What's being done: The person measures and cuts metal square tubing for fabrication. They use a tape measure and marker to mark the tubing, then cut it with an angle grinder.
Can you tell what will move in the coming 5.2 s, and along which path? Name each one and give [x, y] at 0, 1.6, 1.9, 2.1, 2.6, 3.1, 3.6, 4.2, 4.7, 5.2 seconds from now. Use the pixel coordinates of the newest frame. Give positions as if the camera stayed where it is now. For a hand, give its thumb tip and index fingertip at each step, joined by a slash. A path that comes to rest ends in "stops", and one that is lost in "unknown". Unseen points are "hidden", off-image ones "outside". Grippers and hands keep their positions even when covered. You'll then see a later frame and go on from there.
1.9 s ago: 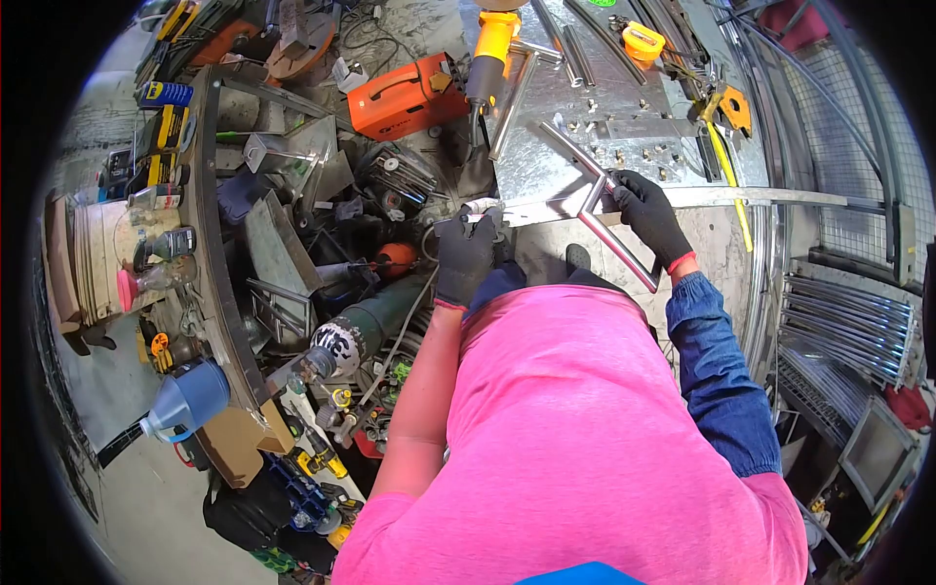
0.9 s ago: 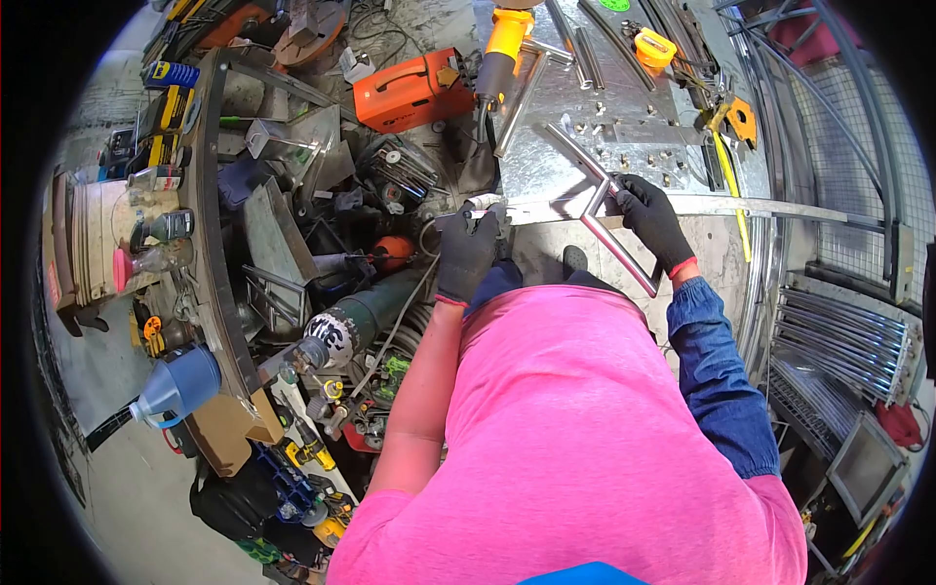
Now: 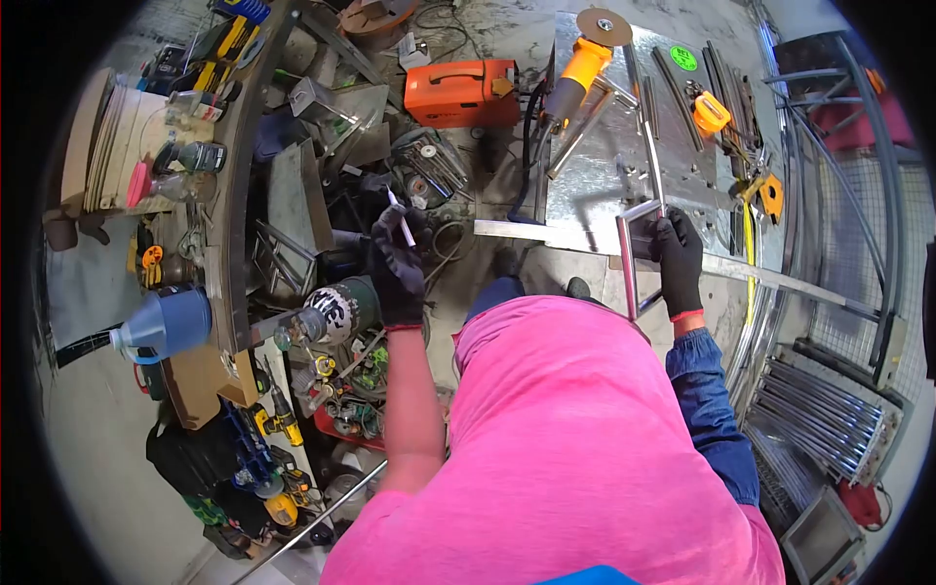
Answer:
welded steel tube frame: [646, 241] [607, 198] stops
white and pink marker: [401, 218] [475, 200] [485, 202] [477, 204] [486, 197] [509, 207] [538, 233] [533, 238] [540, 244] [551, 255]
marker cap: hidden hidden hidden hidden hidden [614, 215] [581, 226] hidden hidden hidden
left hand: [373, 228]/[391, 207] [462, 215]/[471, 192] [475, 214]/[489, 201] [465, 213]/[478, 195] [476, 210]/[488, 193] [492, 223]/[504, 206] [520, 236]/[530, 230] [520, 249]/[518, 242] [514, 254]/[521, 236] [515, 254]/[514, 247]
right hand: [662, 218]/[652, 217] [644, 177]/[658, 156] [606, 154]/[609, 150] [606, 146]/[610, 146] [648, 148]/[642, 137] [632, 216]/[625, 204] [603, 224]/[594, 214] [553, 242]/[548, 240] [568, 248]/[563, 235] [579, 265]/[573, 259]

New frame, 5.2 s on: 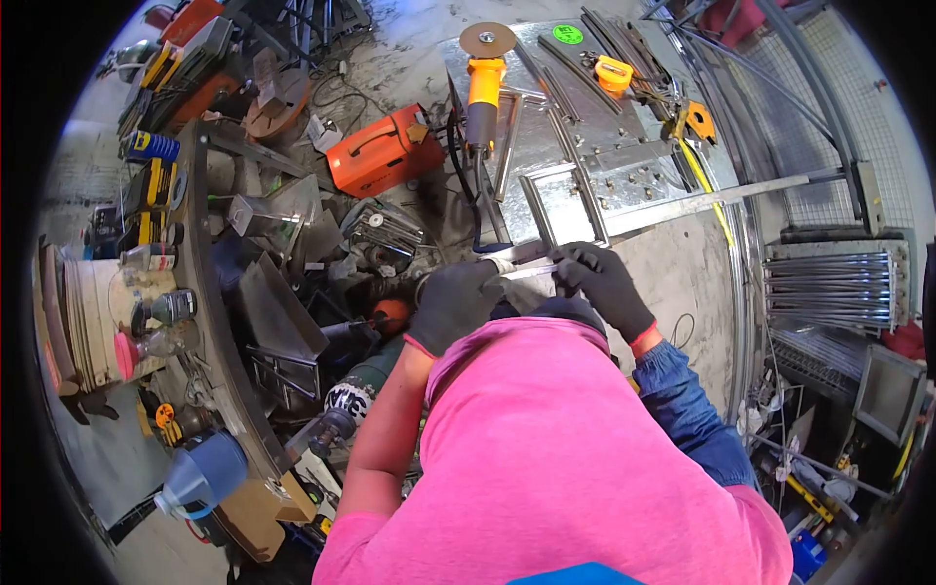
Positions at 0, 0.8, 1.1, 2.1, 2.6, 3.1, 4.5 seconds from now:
welded steel tube frame: [565, 200] [572, 206] [562, 203] [673, 133] [704, 114] [690, 134] [633, 113]
white and pink marker: [529, 272] [427, 252] [438, 246] [508, 203] [534, 155] stops
left hand: [498, 285]/[493, 279] [424, 277]/[429, 273] [432, 272]/[440, 266] [528, 208]/[523, 208] [579, 145]/[568, 121] [645, 179]/[645, 145] [554, 182]/[544, 168]
right hand: [558, 269]/[550, 266] [606, 231]/[581, 236] [595, 235]/[584, 234] [688, 176]/[680, 167] [701, 160]/[689, 151] [669, 174]/[656, 153] [667, 122]/[649, 128]

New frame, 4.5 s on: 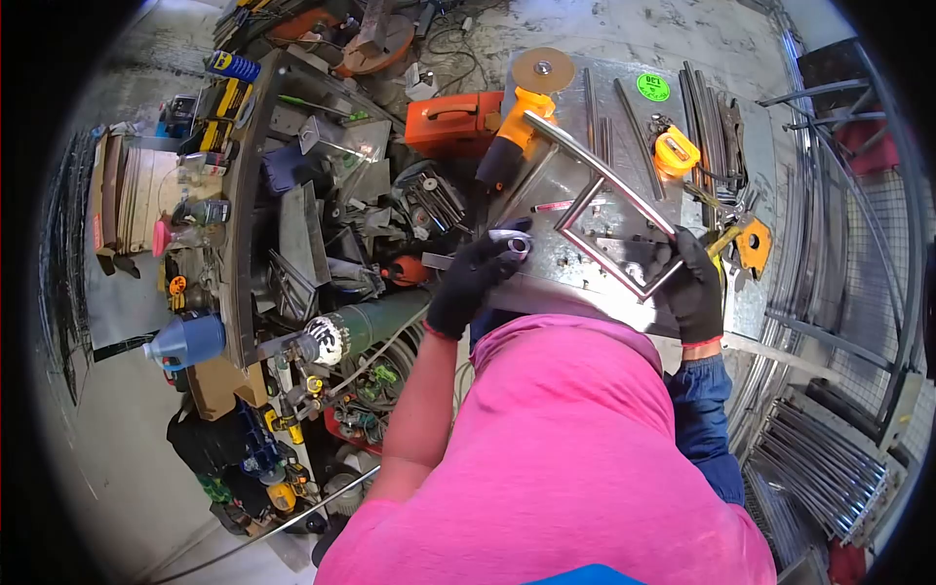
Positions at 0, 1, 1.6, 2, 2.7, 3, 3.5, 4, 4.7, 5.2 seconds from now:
welded steel tube frame: [617, 227] [600, 241] [653, 218] [658, 214] [657, 210] [648, 219] [649, 216] stops
long square metal tube: [643, 314] [643, 314] [643, 314] [643, 314] [669, 323] [665, 323] [670, 324] [674, 323] [608, 297] [634, 303]
left hand: [514, 258]/[524, 235] [544, 280]/[555, 261] [425, 245]/[437, 235] [452, 250]/[462, 243] [457, 251]/[472, 245] [467, 255]/[480, 252] [474, 254]/[487, 252] [481, 258]/[493, 256] [404, 330]/[413, 336] [384, 298]/[387, 306]
right hand: [688, 241]/[665, 238] [684, 241]/[660, 224] [717, 233]/[706, 219] [723, 228]/[707, 214] [726, 235]/[709, 216] [711, 243]/[698, 223] [703, 230]/[699, 219] [702, 234]/[707, 219] [541, 300]/[542, 304] [539, 296]/[543, 297]

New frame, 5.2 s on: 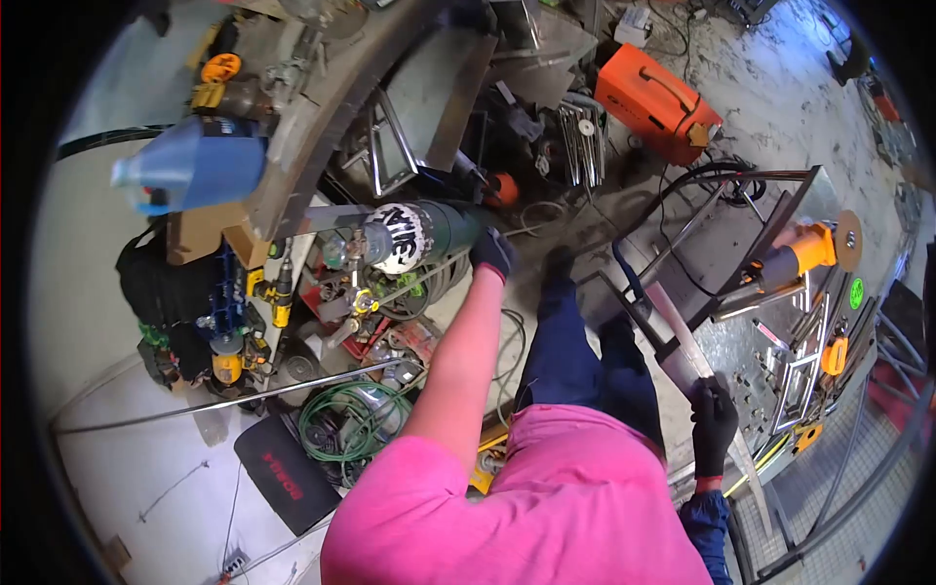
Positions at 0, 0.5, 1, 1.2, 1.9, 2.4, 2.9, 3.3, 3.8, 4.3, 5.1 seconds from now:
orange tape measure: [834, 355] [834, 355] [834, 355] [834, 355] [834, 355] [834, 355] [834, 355] [834, 355] [834, 348] [876, 456] [726, 443]
long square metal tube: [714, 401] [712, 414] [720, 420] [714, 416] [719, 429] [715, 415] stops
left hand: [485, 223]/[485, 234] [460, 194]/[475, 186] [572, 243]/[576, 247] [641, 256]/[640, 257] [771, 388]/[780, 383] [715, 322]/[720, 313] [692, 308]/[696, 299] [718, 330]/[722, 317] [628, 309]/[630, 293] [676, 299]/[684, 285] [727, 426]/[737, 421]
right hand: [704, 390]/[699, 386] [704, 392]/[704, 384] [716, 404]/[716, 391] [718, 431]/[716, 420] [747, 479]/[750, 470] [779, 469]/[788, 463] [795, 480]/[804, 475] [826, 417]/[843, 415] [823, 355]/[841, 326] [871, 455]/[884, 438] [697, 458]/[764, 399]

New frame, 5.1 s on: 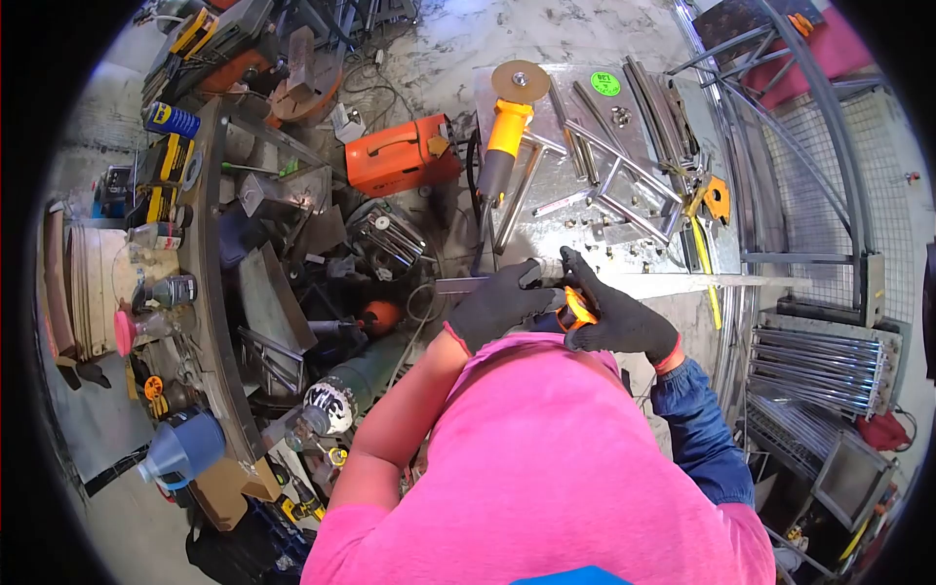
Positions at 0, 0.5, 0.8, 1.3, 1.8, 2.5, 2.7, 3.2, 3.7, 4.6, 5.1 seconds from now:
orange tape measure: [576, 309] [633, 308] [667, 285] [655, 282] [659, 290] [660, 293] [645, 302] [678, 187] [633, 148] [644, 145] [644, 145]
orange angle grinder: [503, 143] [503, 143] [503, 143] [503, 143] [503, 143] [503, 143] [503, 143] [504, 145] [441, 171] [484, 279] [537, 280]
brown grinder disc: [519, 82] [519, 82] [519, 82] [519, 82] [519, 82] [519, 82] [519, 82] [522, 81] [472, 99] [475, 186] [560, 184]
left hand: [552, 302]/[567, 286] [411, 272]/[415, 260] [436, 278]/[438, 267] [443, 276]/[441, 267] [442, 272]/[440, 266] [432, 271]/[432, 262] [421, 257]/[422, 238] [514, 176]/[481, 149] [447, 201]/[423, 191] [471, 301]/[448, 249] [558, 208]/[577, 144]
right hand: [568, 343]/[565, 251] [629, 337]/[610, 291] [654, 302]/[657, 272] [642, 286]/[654, 269] [640, 292]/[658, 278] [646, 300]/[660, 274] [635, 318]/[638, 263] [668, 185]/[690, 150] [623, 128]/[632, 111] [498, 199]/[482, 187] [590, 213]/[558, 205]

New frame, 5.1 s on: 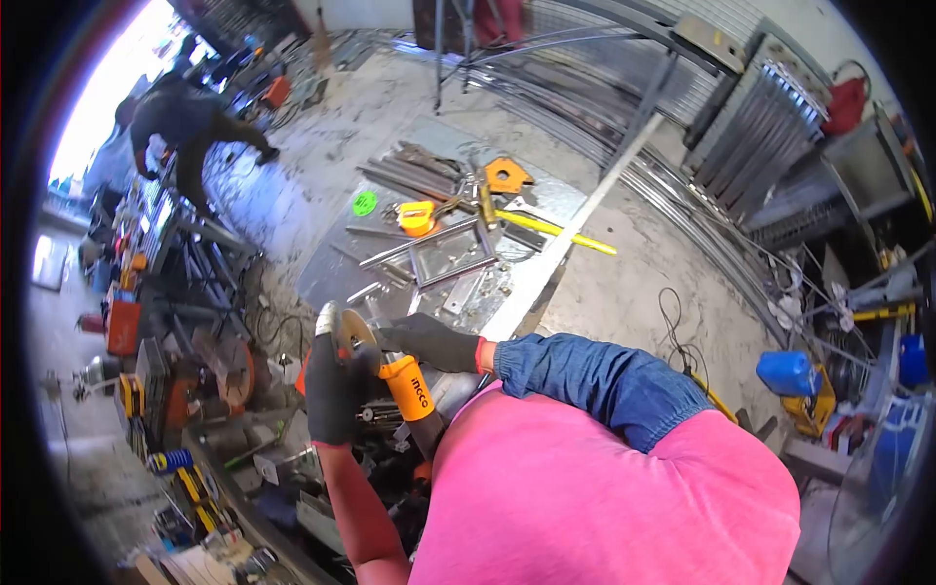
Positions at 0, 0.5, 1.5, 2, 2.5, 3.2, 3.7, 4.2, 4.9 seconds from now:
orange angle grinder: [412, 398] [424, 396] [424, 400] [421, 390] [429, 378] [432, 383] [427, 372] [425, 388] [424, 388]
brown grinder disc: [355, 339] [380, 333] [375, 347] [373, 344] [333, 297] stops
left hand: [366, 355]/[336, 309] [367, 345]/[350, 323] [363, 348]/[360, 334] [356, 346]/[355, 328] [330, 320]/[329, 312] [438, 399]/[416, 394] [438, 389]/[415, 394] [279, 469]/[276, 477] [222, 489]/[219, 497]
right hand: [379, 340]/[375, 346] [398, 336]/[399, 342] [392, 344]/[392, 352] [392, 330]/[388, 339] [409, 319]/[400, 326] [418, 351]/[404, 336] [426, 341]/[396, 330] [425, 343]/[394, 335] [484, 349]/[455, 328]

